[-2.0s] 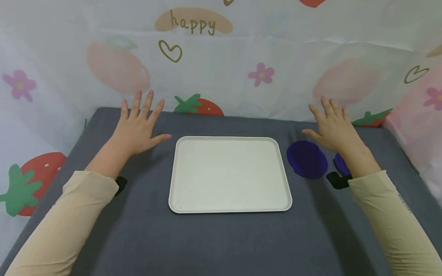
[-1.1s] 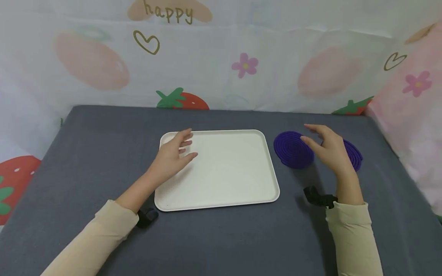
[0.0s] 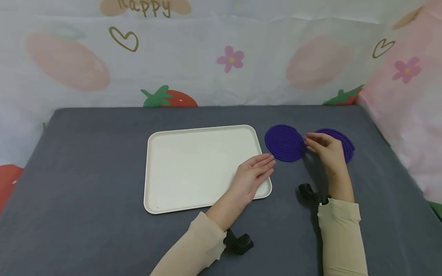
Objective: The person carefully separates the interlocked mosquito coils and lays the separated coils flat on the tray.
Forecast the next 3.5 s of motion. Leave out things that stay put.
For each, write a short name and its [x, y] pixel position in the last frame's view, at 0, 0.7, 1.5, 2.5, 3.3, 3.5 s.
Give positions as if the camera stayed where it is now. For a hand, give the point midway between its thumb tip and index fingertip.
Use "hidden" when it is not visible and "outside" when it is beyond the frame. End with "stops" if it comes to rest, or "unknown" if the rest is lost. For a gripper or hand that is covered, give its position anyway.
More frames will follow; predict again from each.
purple spiral mosquito coil: [285, 143] [285, 143] [285, 143] [286, 144] [293, 138] [286, 143]
purple spiral mosquito coil: [285, 143] [285, 143] [285, 143] [286, 144] [293, 138] [286, 143]
left hand: [262, 158] [264, 156] [264, 155] [265, 155] [266, 155] [267, 151]

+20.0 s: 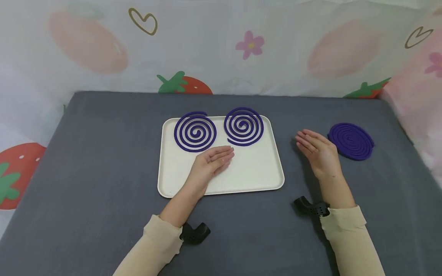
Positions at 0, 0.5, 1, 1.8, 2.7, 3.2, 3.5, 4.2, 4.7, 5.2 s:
purple double mosquito coil disc: [351, 141] [351, 141] [351, 141] [351, 141] [349, 145] [345, 152] [332, 155] [313, 147] [290, 146] [268, 148]
left hand: [226, 151] [264, 167] [304, 173] [322, 152] [323, 141] [320, 144] [315, 146] [296, 142] [275, 145] [257, 148]
right hand: [295, 133] [332, 143] [356, 141] [370, 130] [355, 136] unknown

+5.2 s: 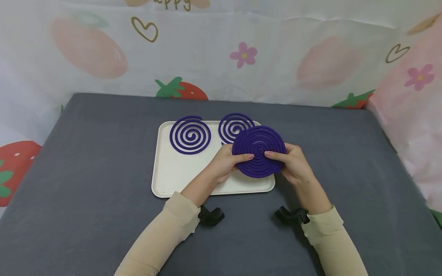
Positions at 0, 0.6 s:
purple double mosquito coil disc: [259, 152] [235, 157]
left hand: [249, 152] [227, 156]
right hand: [259, 150] [237, 154]

